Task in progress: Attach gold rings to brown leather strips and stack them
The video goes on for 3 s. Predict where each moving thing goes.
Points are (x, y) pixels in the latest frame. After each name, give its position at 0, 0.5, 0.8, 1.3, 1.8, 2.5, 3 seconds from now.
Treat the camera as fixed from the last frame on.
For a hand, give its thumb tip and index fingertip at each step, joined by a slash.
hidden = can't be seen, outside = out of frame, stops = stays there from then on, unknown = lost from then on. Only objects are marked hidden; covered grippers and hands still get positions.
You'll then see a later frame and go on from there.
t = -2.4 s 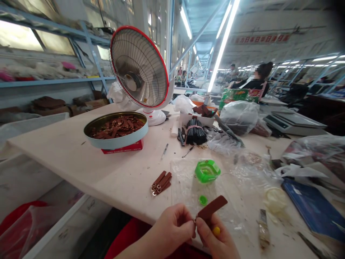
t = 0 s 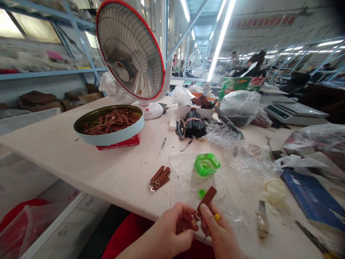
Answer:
yellow-handled awl: (217, 217) (214, 222) (213, 226) (217, 236) (219, 240) (213, 217) (232, 204)
brown leather strip with gold ring: (205, 202) (204, 205) (204, 207) (213, 215) (214, 219) (206, 202) (203, 194)
left hand: (196, 234)/(199, 221) (200, 230)/(194, 228) (197, 236)/(195, 233) (202, 232)/(191, 231) (200, 226)/(194, 227) (197, 213)/(196, 215) (195, 203)/(194, 205)
right hand: (201, 205)/(198, 212) (197, 212)/(193, 215) (196, 214)/(194, 220) (199, 220)/(196, 224) (200, 220)/(196, 224) (197, 207)/(195, 210) (237, 193)/(224, 197)

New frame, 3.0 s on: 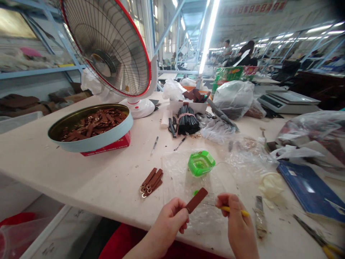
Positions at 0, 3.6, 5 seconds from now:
brown leather strip with gold ring: hidden (202, 204) (212, 231)
left hand: (187, 213)/(186, 215) (184, 233)/(182, 229) (197, 248)/(182, 239)

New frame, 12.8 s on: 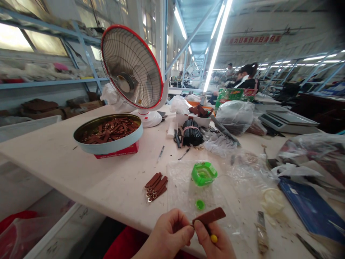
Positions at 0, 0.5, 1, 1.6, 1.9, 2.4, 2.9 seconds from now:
yellow-handled awl: (213, 237) (210, 234) (210, 233) (211, 230) (223, 213) (230, 214) (233, 229)
brown leather strip with gold ring: (209, 217) (204, 215) (203, 213) (201, 211) (194, 201) (193, 200) (201, 208)
left hand: (197, 228)/(187, 231) (195, 231)/(186, 231) (194, 226)/(187, 231) (191, 222)/(188, 227) (187, 212)/(183, 217) (187, 210)/(183, 214) (195, 221)/(188, 227)
right hand: (196, 220)/(193, 230) (193, 221)/(192, 229) (194, 218)/(191, 224) (200, 214)/(198, 224) (227, 201)/(216, 205) (233, 202)/(222, 206) (241, 212)/(227, 222)

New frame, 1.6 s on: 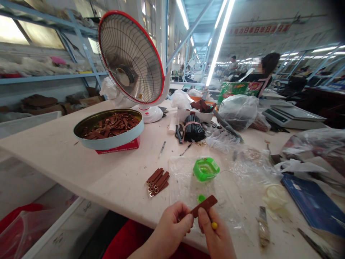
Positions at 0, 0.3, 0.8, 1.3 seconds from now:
yellow-handled awl: (214, 225) (226, 208) (232, 210) (236, 225)
brown leather strip with gold ring: (204, 206) (196, 197) (195, 195) (204, 204)
left hand: (193, 217)/(190, 222) (189, 207)/(185, 212) (189, 205)/(185, 209) (198, 216)/(191, 221)
right hand: (203, 210)/(200, 219) (230, 197)/(218, 200) (236, 198)/(224, 202) (245, 208)/(230, 218)

